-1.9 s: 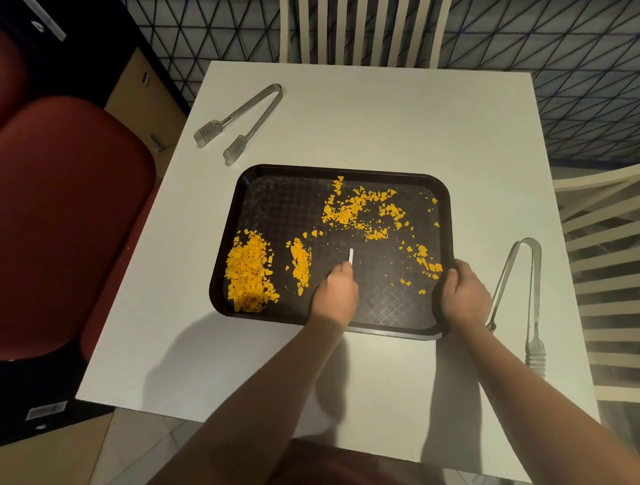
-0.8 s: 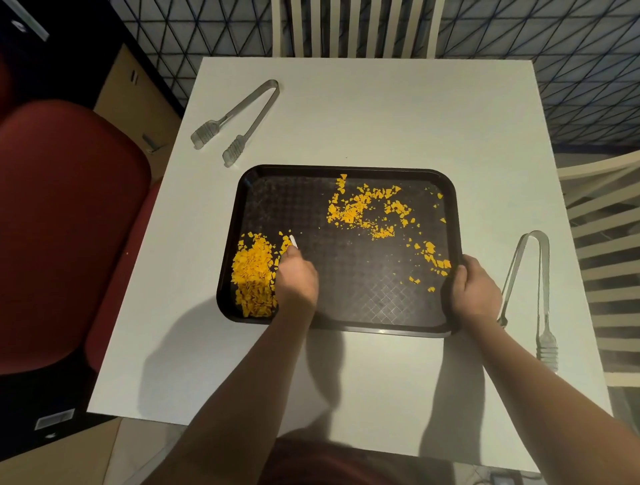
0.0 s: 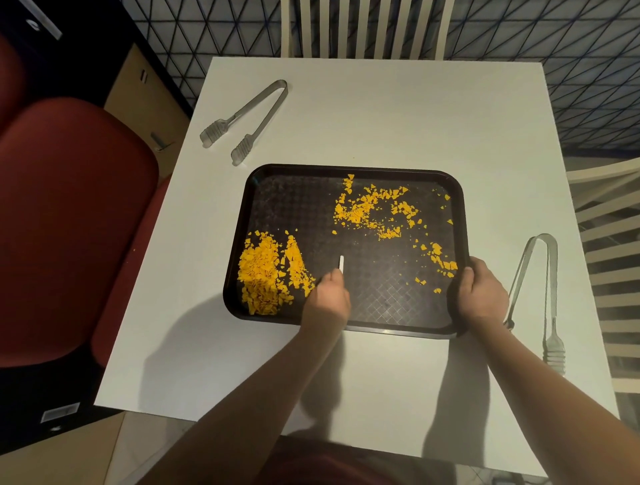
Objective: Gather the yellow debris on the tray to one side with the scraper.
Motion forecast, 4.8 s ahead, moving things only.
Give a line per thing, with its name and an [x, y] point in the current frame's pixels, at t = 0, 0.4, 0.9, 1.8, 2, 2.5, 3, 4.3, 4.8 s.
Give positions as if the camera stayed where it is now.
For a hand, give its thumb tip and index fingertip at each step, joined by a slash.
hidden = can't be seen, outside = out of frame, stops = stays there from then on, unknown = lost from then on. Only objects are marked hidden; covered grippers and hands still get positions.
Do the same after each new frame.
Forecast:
small white scraper: [341, 264] [291, 265] [320, 265] [319, 301] [286, 290] [293, 289] [295, 288] [351, 240] [334, 186]
yellow debris: [266, 274] [263, 269] [266, 273] [266, 273] [266, 269] [267, 269] [267, 268] [267, 272] [366, 210]
left hand: [337, 285]/[336, 281] [291, 287]/[296, 287] [317, 288]/[319, 285] [307, 313]/[308, 316] [282, 306]/[283, 307] [289, 308]/[288, 307] [298, 307]/[299, 306] [343, 251]/[342, 251] [318, 192]/[319, 187]

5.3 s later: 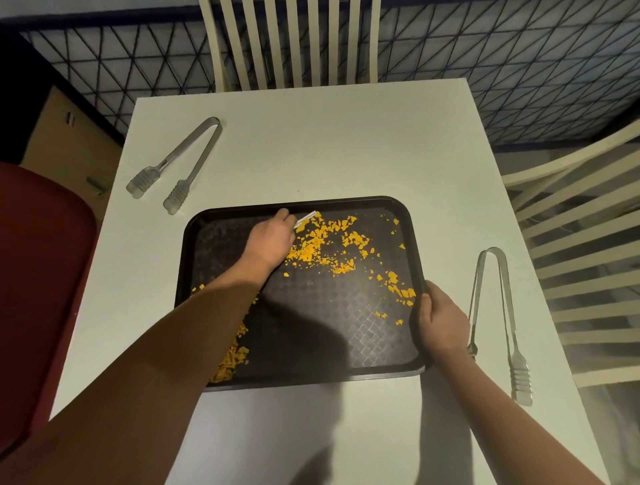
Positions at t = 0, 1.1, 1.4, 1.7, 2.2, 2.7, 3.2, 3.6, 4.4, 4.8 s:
small white scraper: [305, 219] [327, 244] [262, 233] [308, 238] [280, 223] [301, 245] [327, 252] [303, 245] [332, 259] [358, 266]
yellow debris: [322, 243] [338, 252] [325, 251] [332, 250] [326, 253] [330, 259] [330, 266] [326, 275] [326, 275] [217, 330]
left hand: [290, 229]/[290, 222] [303, 253]/[310, 242] [253, 246]/[251, 241] [299, 251]/[300, 249] [271, 235]/[271, 231] [282, 250]/[289, 242] [308, 246]/[313, 244] [286, 239]/[287, 233] [319, 270]/[317, 266] [352, 289]/[354, 279]

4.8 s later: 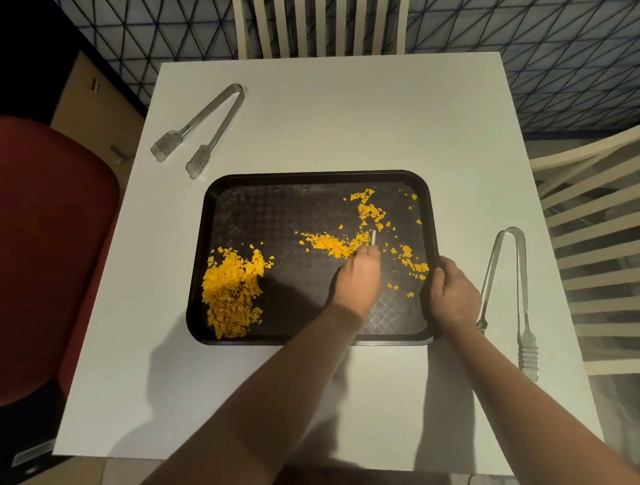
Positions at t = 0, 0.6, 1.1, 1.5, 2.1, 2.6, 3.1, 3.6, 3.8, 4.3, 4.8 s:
small white scraper: [373, 238] [380, 242] [320, 246] [337, 223] [344, 223] [264, 253] [307, 263] [304, 228] [281, 224] [315, 252] [259, 268]
left hand: [366, 260]/[368, 251] [373, 267]/[376, 261] [328, 264]/[327, 257] [335, 246]/[336, 240] [340, 244]/[341, 237] [273, 273]/[269, 265] [304, 285]/[304, 278] [308, 248]/[308, 241] [286, 245]/[285, 238] [316, 277]/[316, 268] [268, 287]/[266, 279]

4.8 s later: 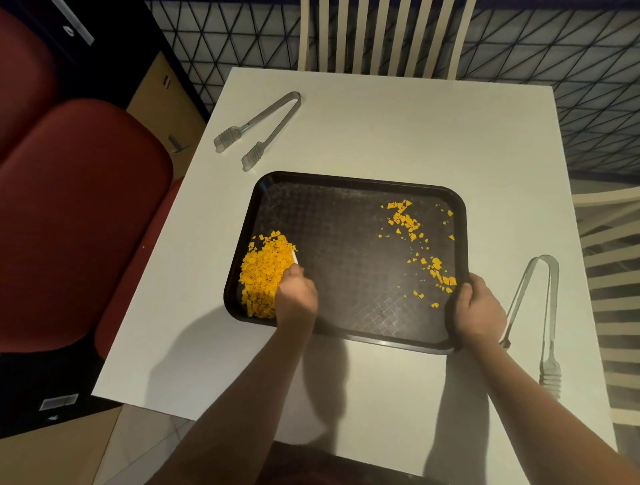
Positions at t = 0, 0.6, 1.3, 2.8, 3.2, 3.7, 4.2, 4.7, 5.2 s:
small white scraper: [295, 258] [451, 232] [370, 198] [427, 200] [432, 209] [443, 220] [440, 215] [442, 240] [445, 233]
yellow debris: [265, 272] [284, 259] [284, 259] [284, 259] [427, 253] [422, 256] [415, 258] [422, 259] [423, 258]
left hand: [300, 277]/[299, 269] [434, 250]/[440, 244] [358, 208]/[357, 203] [405, 200]/[407, 199] [413, 208]/[416, 204] [421, 214]/[430, 212] [420, 211]/[430, 207] [421, 233]/[436, 232] [422, 223]/[436, 220]

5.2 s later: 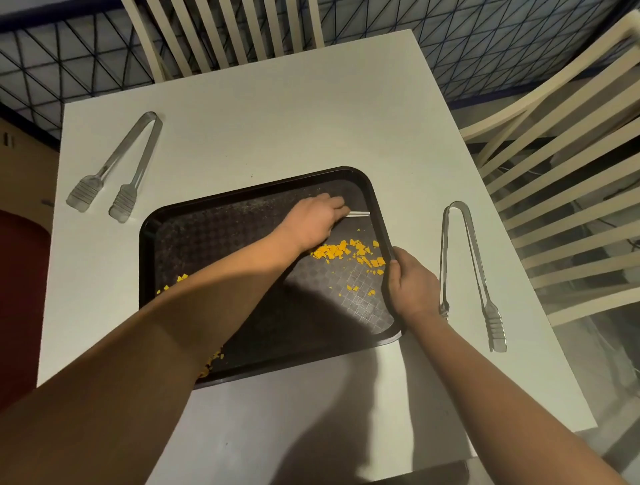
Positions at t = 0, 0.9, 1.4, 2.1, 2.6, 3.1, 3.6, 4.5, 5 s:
small white scraper: [358, 214] [295, 190] [326, 218] [316, 195] [364, 241] [363, 234] [364, 234] [355, 231] [370, 299]
yellow debris: [346, 252] [346, 252] [346, 252] [346, 252] [358, 256] [354, 255] [360, 258] [182, 315] [187, 334]
left hand: [332, 213]/[345, 204] [281, 206]/[283, 194] [304, 222]/[314, 211] [295, 211]/[298, 199] [343, 243]/[352, 234] [343, 238]/[350, 229] [347, 237]/[352, 228] [337, 242]/[341, 234] [351, 311]/[358, 295]

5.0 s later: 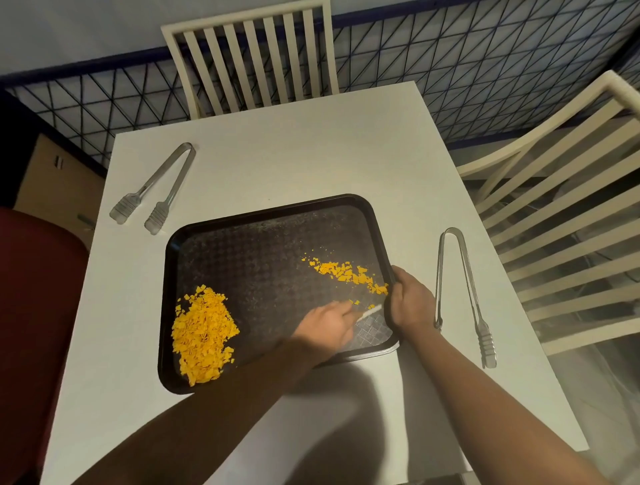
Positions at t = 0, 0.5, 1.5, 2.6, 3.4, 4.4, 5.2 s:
small white scraper: [370, 312] [359, 297] [365, 283] [382, 288] [382, 280] stops
left hand: [352, 321]/[359, 308] [352, 314]/[356, 302] [358, 300]/[358, 296] [373, 305]/[372, 311] [376, 301]/[376, 305] [369, 294]/[369, 296] [373, 298]/[365, 302]

